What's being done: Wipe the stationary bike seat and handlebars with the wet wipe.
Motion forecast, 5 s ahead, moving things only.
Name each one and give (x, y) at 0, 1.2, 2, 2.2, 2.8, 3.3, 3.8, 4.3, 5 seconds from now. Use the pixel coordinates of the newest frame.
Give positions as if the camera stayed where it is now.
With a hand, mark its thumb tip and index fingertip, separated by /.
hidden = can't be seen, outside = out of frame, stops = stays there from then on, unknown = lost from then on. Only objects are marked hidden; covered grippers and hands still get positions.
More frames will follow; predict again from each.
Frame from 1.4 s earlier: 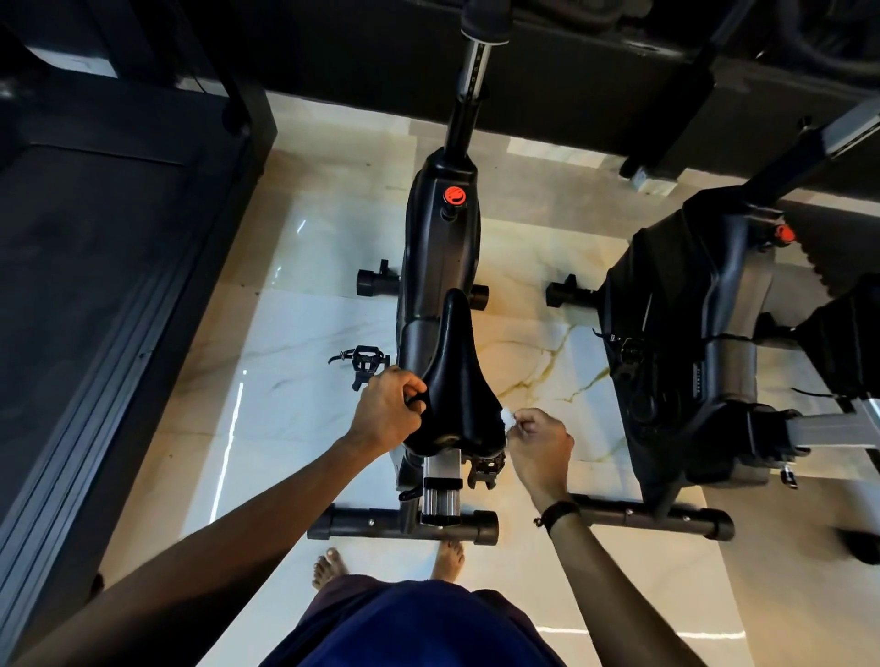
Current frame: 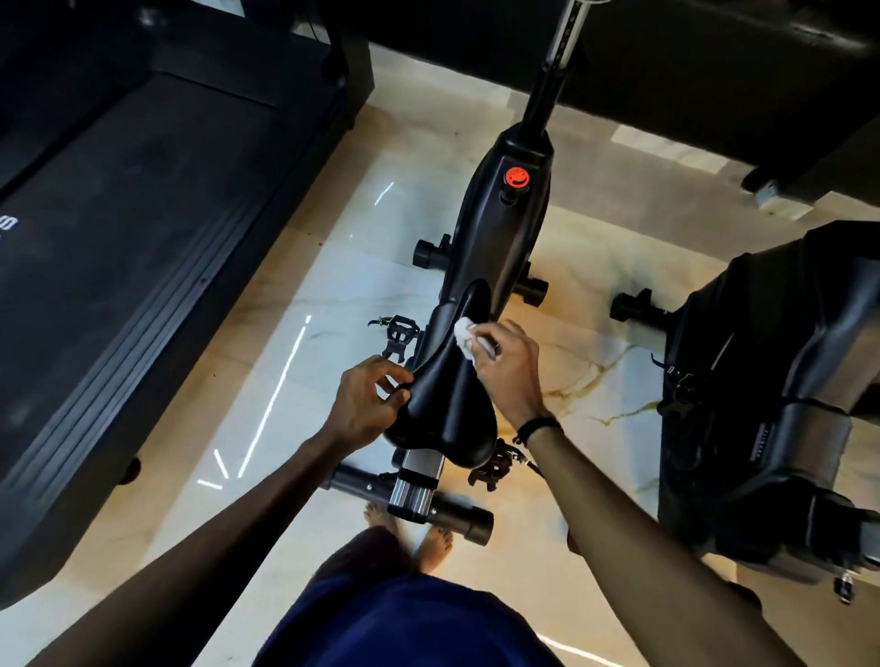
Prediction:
white wet wipe: (469, 338) (466, 314) (444, 369) (455, 385) (456, 378) (487, 283) (485, 296) (490, 400) (484, 282)
left hand: (403, 395)/(410, 383) (404, 395)/(407, 379) (411, 388)/(407, 372) (403, 380)/(402, 372) stops
right hand: (475, 343)/(472, 335) (469, 320)/(471, 313) (457, 372)/(456, 371) (466, 387)/(464, 388) (470, 378)/(463, 378) (483, 276)/(485, 279) (488, 291)/(489, 286) (495, 405)/(493, 400) (490, 284)/(487, 278)

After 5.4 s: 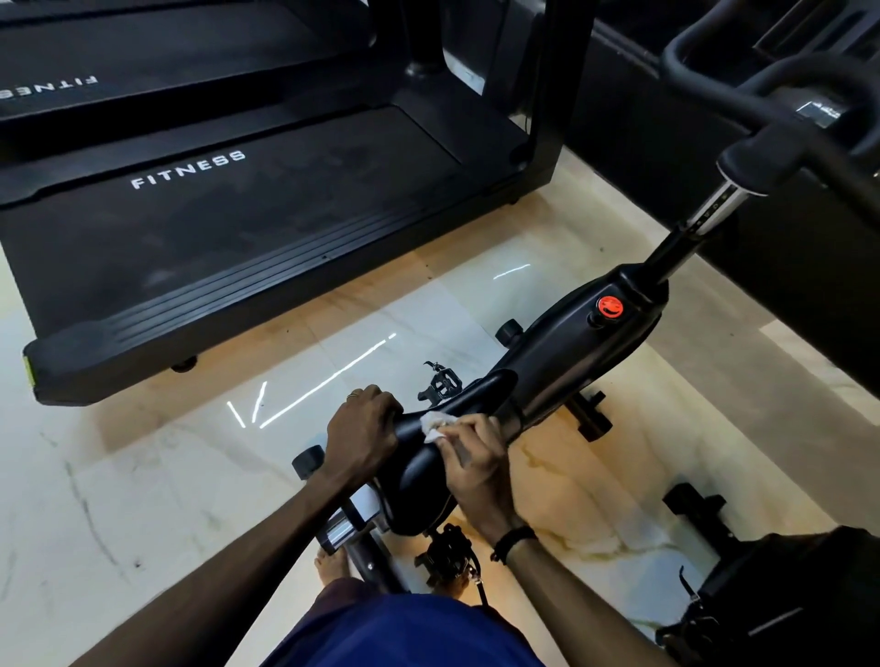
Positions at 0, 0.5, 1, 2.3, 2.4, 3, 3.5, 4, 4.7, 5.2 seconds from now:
white wet wipe: (436, 425) (487, 394) (501, 376) hidden hidden (436, 393) (442, 366) (452, 368) (466, 353) (478, 387)
left hand: (389, 411)/(397, 410) (391, 419)/(400, 412) (388, 412)/(400, 408) (371, 407)/(386, 399) (374, 405)/(387, 399) (415, 413)/(417, 394) (451, 373)/(439, 369) (430, 345)/(430, 352) (397, 361)/(405, 363) (366, 370)/(372, 374)
right hand: (443, 436)/(442, 432) (482, 415)/(485, 413) (445, 390)/(456, 397) (418, 406)/(421, 422) (430, 407)/(422, 408) (469, 388)/(448, 373) (456, 348)/(441, 334) (498, 335)/(470, 332) (486, 352)/(464, 350) (485, 396)/(469, 386)

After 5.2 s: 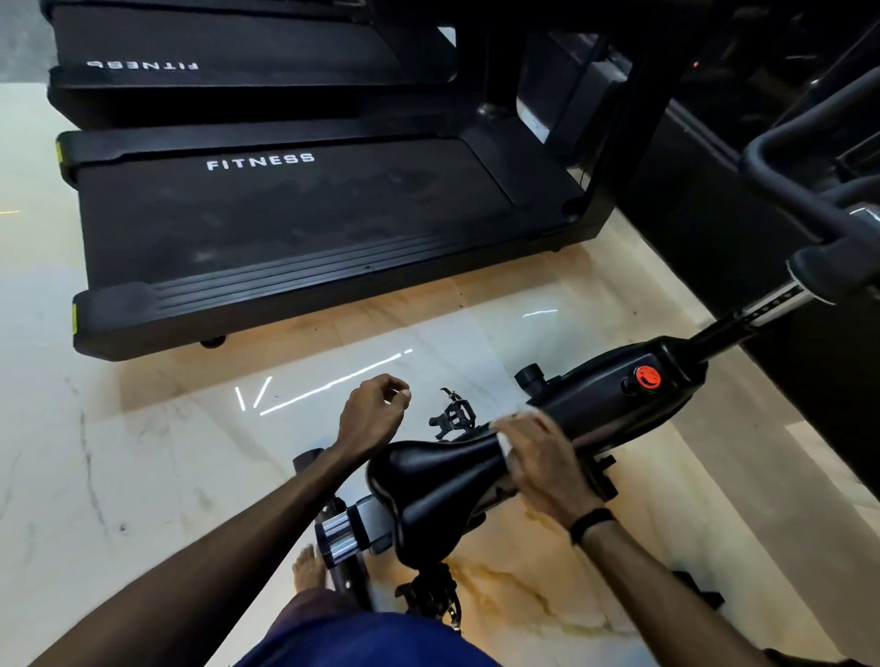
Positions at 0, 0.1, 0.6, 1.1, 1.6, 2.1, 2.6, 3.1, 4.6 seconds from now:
white wet wipe: (509, 430) (532, 415) (402, 439) (399, 441) (539, 417) (540, 418) (459, 479) (571, 650) (865, 539)
left hand: (406, 391)/(410, 396) (406, 394)/(411, 399) (404, 382)/(409, 389) (405, 389)/(411, 396) (403, 399)/(409, 407) (411, 427)/(419, 429) (430, 443)/(440, 439) (545, 635)/(552, 651) (851, 563)/outside
right hand: (515, 442)/(499, 427) (535, 431)/(521, 424) (403, 488)/(383, 452) (394, 486)/(372, 457) (514, 458)/(519, 421) (543, 450)/(525, 442) (459, 502)/(448, 512) (585, 639)/(567, 623) outside/(872, 524)

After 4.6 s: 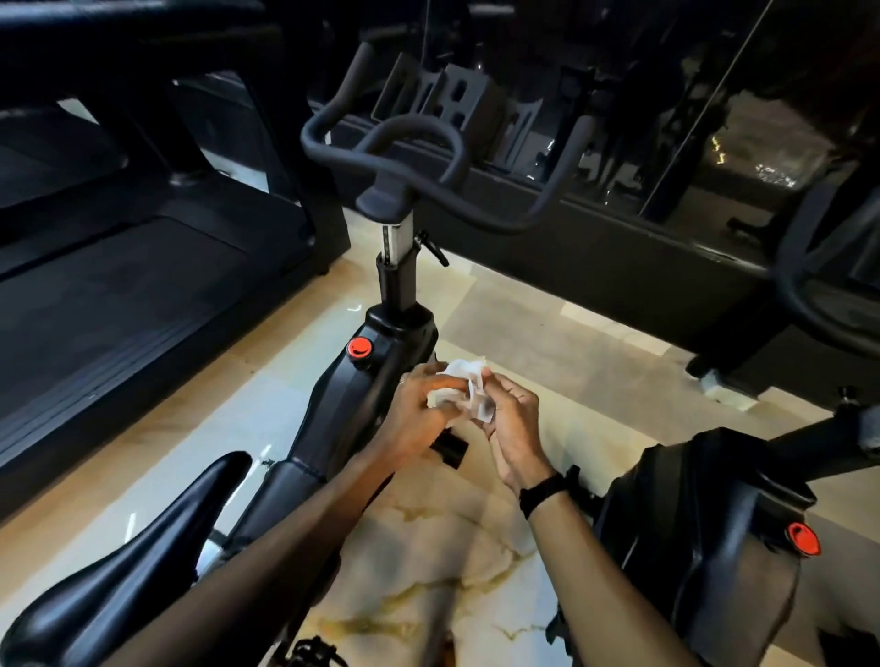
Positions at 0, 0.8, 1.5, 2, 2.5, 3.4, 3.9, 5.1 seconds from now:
white wet wipe: (463, 386) (551, 187) (578, 147) (595, 122) (558, 160) (570, 199) (566, 161) (553, 161)
left hand: (461, 410)/(477, 396) (535, 210)/(537, 193) (538, 169)/(509, 174) (570, 162)/(535, 169) (569, 169)/(535, 176) (572, 165)/(539, 160) (574, 154)/(540, 154) (553, 145)/(534, 176)
right hand: (482, 374)/(465, 372) (562, 209)/(552, 178) (527, 204)/(510, 205) (602, 136)/(597, 122) (563, 168)/(556, 165) (558, 207)/(558, 219) (554, 144)/(594, 137) (544, 149)/(548, 163)

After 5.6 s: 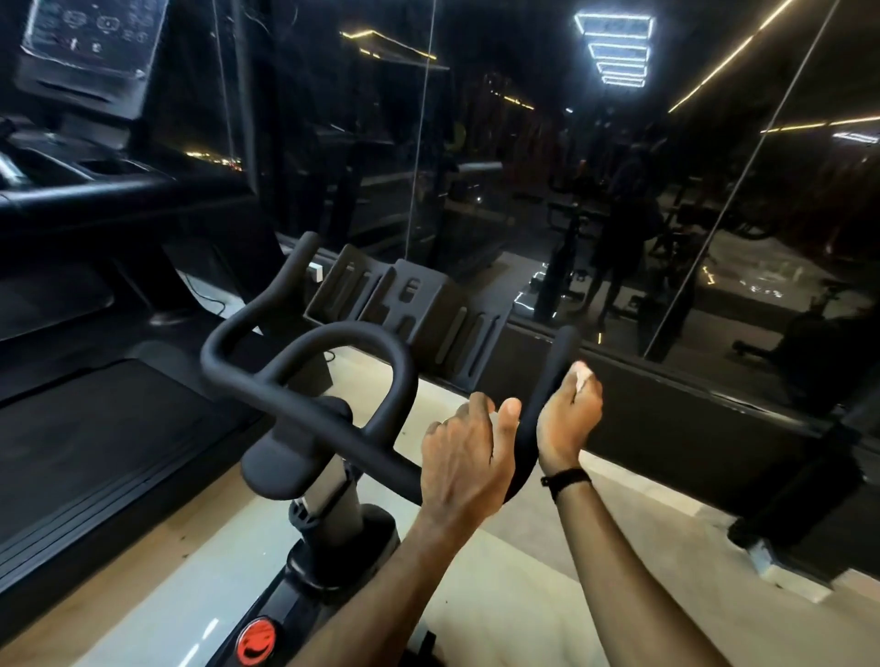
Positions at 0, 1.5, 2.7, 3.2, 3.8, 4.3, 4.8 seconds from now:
white wet wipe: (582, 378) hidden hidden hidden (524, 432) (507, 440) (487, 450)
left hand: (510, 398)/(496, 426) (506, 393)/(494, 427) (477, 384)/(479, 410) (471, 385)/(480, 412) (479, 386)/(485, 417) (478, 388)/(486, 422) (459, 386)/(480, 411)
right hand: (569, 370)/(564, 366) (525, 405)/(518, 419) (490, 452)/(485, 468) (515, 416)/(499, 397) (548, 392)/(579, 393) (503, 465)/(515, 431) (476, 459)/(507, 420)

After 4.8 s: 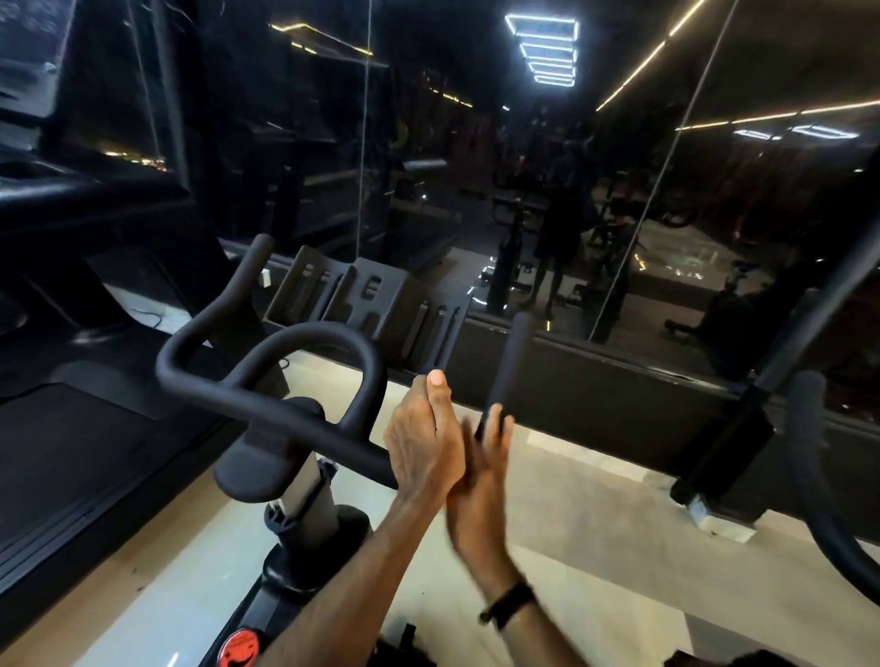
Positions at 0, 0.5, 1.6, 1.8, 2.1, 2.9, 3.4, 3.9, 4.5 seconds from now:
white wet wipe: (457, 433) (436, 445) hidden hidden (457, 499) (439, 483) (365, 420) (359, 469) (428, 465)
left hand: (429, 373)/(448, 396) (346, 357)/(359, 366) (350, 377)/(347, 421) (346, 371)/(348, 425) (361, 382)/(353, 420) (352, 385)/(353, 422) (340, 384)/(360, 389) (341, 383)/(363, 384) (349, 411)/(358, 392)
right hand: (448, 441)/(473, 402) (441, 386)/(421, 384) (366, 426)/(381, 461) (348, 436)/(371, 459) (433, 447)/(455, 480) (405, 456)/(423, 476) (348, 435)/(386, 397) (347, 480)/(376, 455) (409, 480)/(404, 463)

